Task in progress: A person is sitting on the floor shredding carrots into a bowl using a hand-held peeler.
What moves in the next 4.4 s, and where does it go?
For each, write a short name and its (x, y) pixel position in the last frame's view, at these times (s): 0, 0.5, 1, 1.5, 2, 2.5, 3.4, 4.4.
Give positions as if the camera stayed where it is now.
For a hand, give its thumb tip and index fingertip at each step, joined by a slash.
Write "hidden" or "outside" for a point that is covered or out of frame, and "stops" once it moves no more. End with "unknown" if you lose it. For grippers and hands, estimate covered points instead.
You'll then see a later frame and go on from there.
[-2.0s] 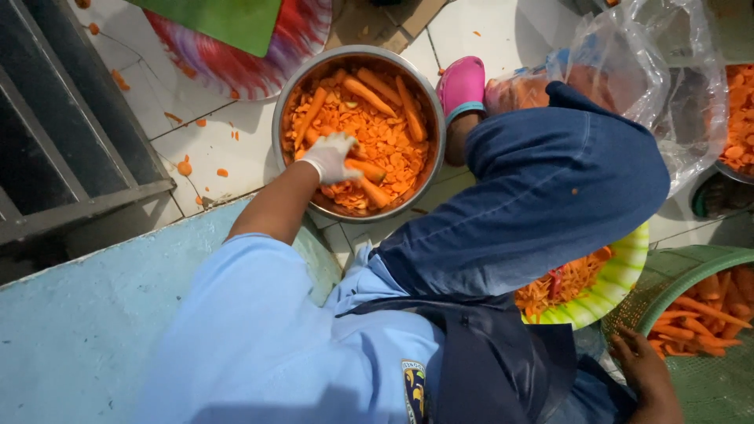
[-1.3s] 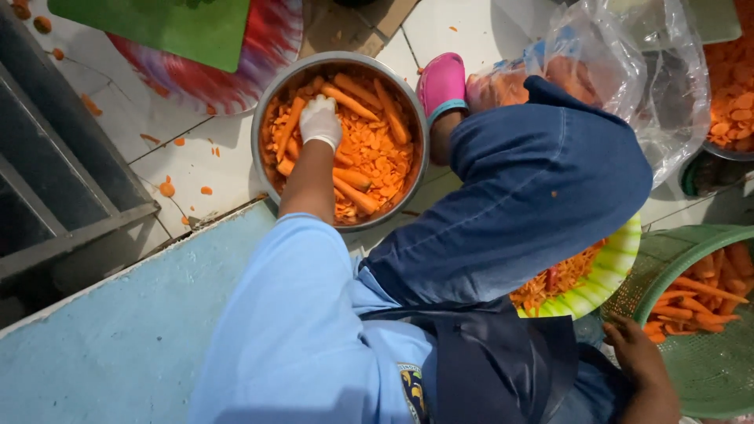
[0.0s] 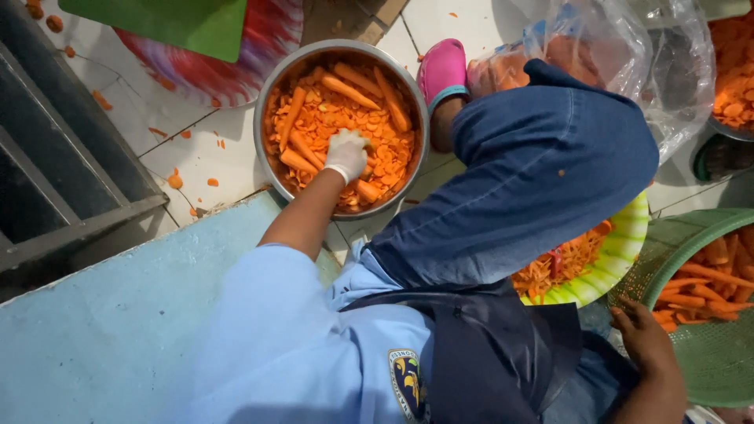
red vegetable peeler: (556, 264) (556, 264) (565, 253) (574, 251) (580, 252) (583, 249) (708, 295) (695, 272)
long tapered carrot: hidden hidden hidden hidden (528, 254) (580, 249) (709, 247) (661, 221)
left hand: (363, 152)/(369, 149) (392, 75)/(394, 58) outside (505, 268)/(514, 250) (512, 263)/(517, 239) (573, 264)/(561, 254) (736, 244)/outside (700, 176)/(702, 178)
right hand: (616, 312)/(620, 303) (614, 298)/(616, 287) (555, 274)/(570, 268) (567, 264)/(569, 265) (575, 259)/(579, 250) (570, 256)/(574, 253) (675, 283)/(689, 270) (674, 285)/(700, 274)

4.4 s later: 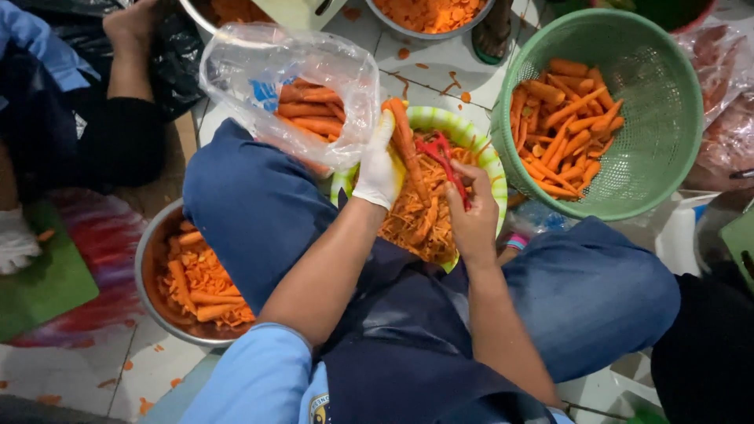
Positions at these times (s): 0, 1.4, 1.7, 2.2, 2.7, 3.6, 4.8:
red vegetable peeler: (445, 165) (456, 220) (431, 171) (424, 152) (432, 171) (448, 197) (420, 159)
long tapered carrot: (408, 148) (381, 145) (386, 148) (390, 149) (391, 151) (387, 142) (400, 144)
left hand: (383, 108)/(398, 100) (347, 107)/(351, 95) (351, 107)/(371, 94) (364, 108)/(380, 96) (364, 106)/(378, 96) (343, 99)/(372, 96) (366, 107)/(390, 100)
right hand: (449, 182)/(454, 160) (472, 233)/(463, 221) (442, 195)/(445, 173) (439, 176)/(439, 154) (441, 186)/(438, 168) (452, 213)/(460, 203) (423, 181)/(425, 169)

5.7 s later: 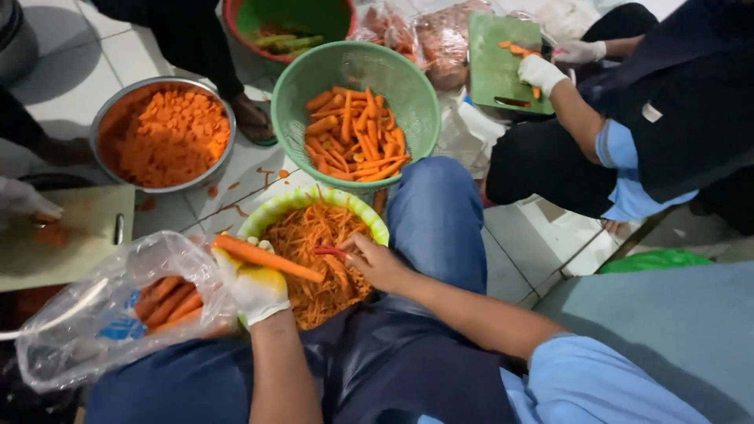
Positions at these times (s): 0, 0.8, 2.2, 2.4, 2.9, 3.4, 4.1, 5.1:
red vegetable peeler: (335, 252) (345, 263) (273, 250) (348, 281) (237, 245) (331, 250) (351, 287) (340, 265)
long tapered carrot: (267, 258) (262, 228) (238, 241) (239, 244) (237, 243) (236, 255) (238, 256) (243, 255)
left hand: (209, 251)/(227, 233) (205, 232)/(217, 211) (182, 244)/(200, 216) (169, 246)/(188, 216) (180, 247)/(195, 222) (164, 256)/(186, 225) (162, 255)/(186, 222) (168, 252)/(192, 223)
right hand: (346, 255)/(339, 248) (356, 273)/(351, 261) (284, 263)/(282, 249) (356, 291)/(353, 279) (253, 257)/(252, 246) (343, 260)/(345, 246) (364, 294)/(359, 283) (357, 272)/(355, 259)

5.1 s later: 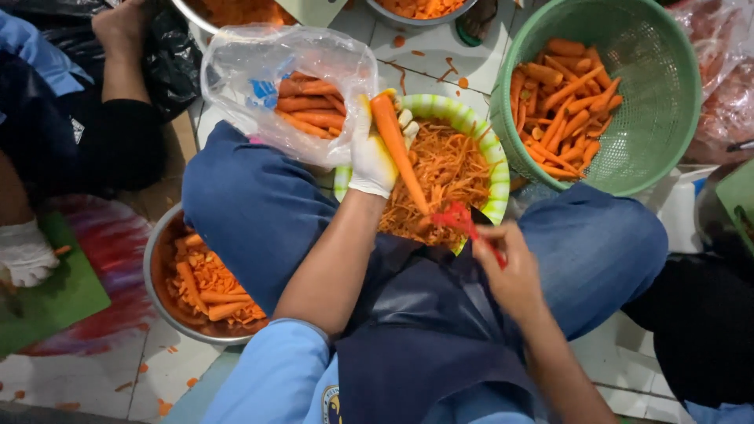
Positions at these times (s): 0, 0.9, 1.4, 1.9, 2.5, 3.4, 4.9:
red vegetable peeler: (465, 227) (459, 210) (429, 199) (477, 180) (489, 144) (451, 145) (427, 230)
long tapered carrot: (399, 152) (398, 149) (395, 141) (394, 152) (452, 145) (386, 113) (369, 113)
left hand: (352, 99)/(387, 90) (354, 99)/(383, 85) (358, 99)/(384, 92) (362, 98)/(383, 87) (411, 123)/(410, 91) (374, 102)/(398, 91) (355, 104)/(371, 91)
right hand: (475, 246)/(481, 233) (468, 230)/(473, 214) (434, 220)/(439, 206) (494, 203)/(487, 186) (469, 170)/(466, 146) (475, 164)/(471, 139) (439, 251)/(442, 238)

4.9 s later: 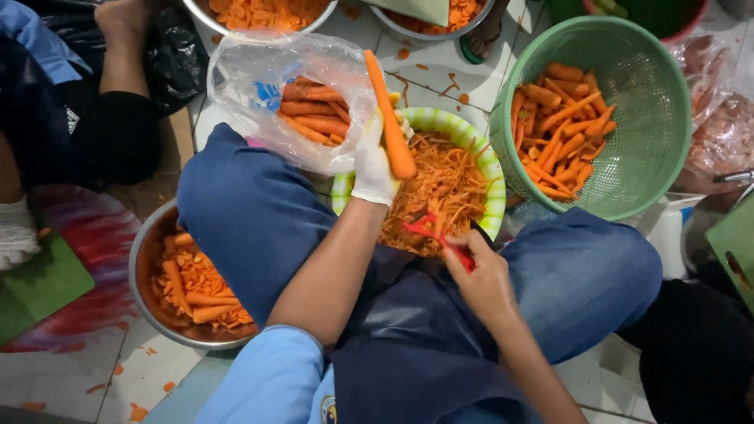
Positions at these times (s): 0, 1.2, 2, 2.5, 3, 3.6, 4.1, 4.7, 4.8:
red vegetable peeler: (437, 236) (450, 231) (446, 232) (442, 202) (430, 232) (423, 172) (452, 198) (439, 220) (445, 203)
long tapered carrot: (389, 117) (389, 118) (391, 124) (398, 123) (389, 119) (386, 127) (372, 123) (383, 125) (379, 119)
left hand: (376, 107)/(393, 96) (373, 101)/(395, 99) (380, 108)/(401, 93) (383, 111)/(406, 102) (370, 94)/(390, 94) (370, 115)/(391, 107) (348, 100)/(371, 91) (358, 100)/(379, 91) (358, 94)/(364, 85)
right hand: (448, 257)/(452, 244) (461, 248)/(465, 237) (456, 252)/(460, 242) (451, 221)/(455, 208) (437, 248)/(440, 238) (431, 193)/(431, 178) (463, 214)/(465, 203) (443, 233)/(447, 223) (455, 219)/(457, 209)

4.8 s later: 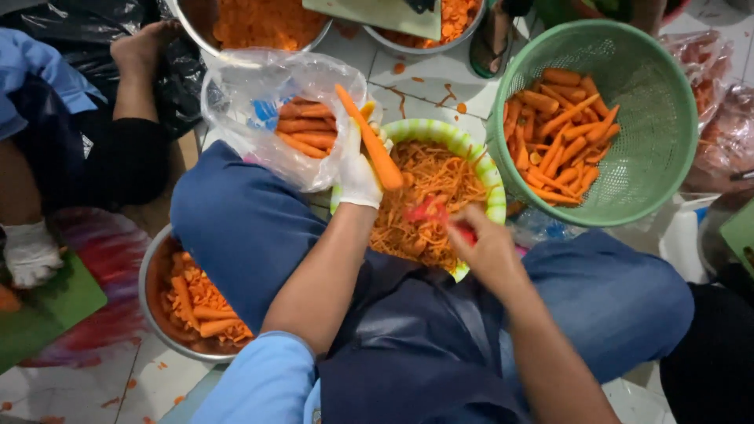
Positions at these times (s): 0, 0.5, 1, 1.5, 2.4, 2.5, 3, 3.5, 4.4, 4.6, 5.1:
red vegetable peeler: (438, 218) (424, 196) (411, 174) (441, 212) (432, 189) (417, 182) (427, 197) (442, 235) (436, 212) (411, 188) (431, 220)
long tapered carrot: (370, 138) (376, 135) (383, 134) (375, 144) (391, 143) (389, 142) (386, 142) stops
left hand: (348, 115)/(354, 105) (360, 120)/(372, 102) (370, 127)/(382, 116) (355, 120)/(372, 113) (374, 121)/(392, 116) (375, 123)/(391, 118) (375, 126)/(395, 115) (368, 123)/(384, 116) (360, 122)/(383, 122) (367, 127)/(390, 125) (363, 120)/(389, 115)
right hand: (449, 233)/(451, 223) (437, 216)/(443, 207) (423, 198)/(427, 190) (453, 231)/(455, 222) (439, 208)/(444, 199) (426, 203)/(429, 196) (440, 220)/(443, 209) (451, 254)/(455, 247) (445, 229)/(449, 222) (418, 209)/(421, 199) (439, 241)/(444, 232)

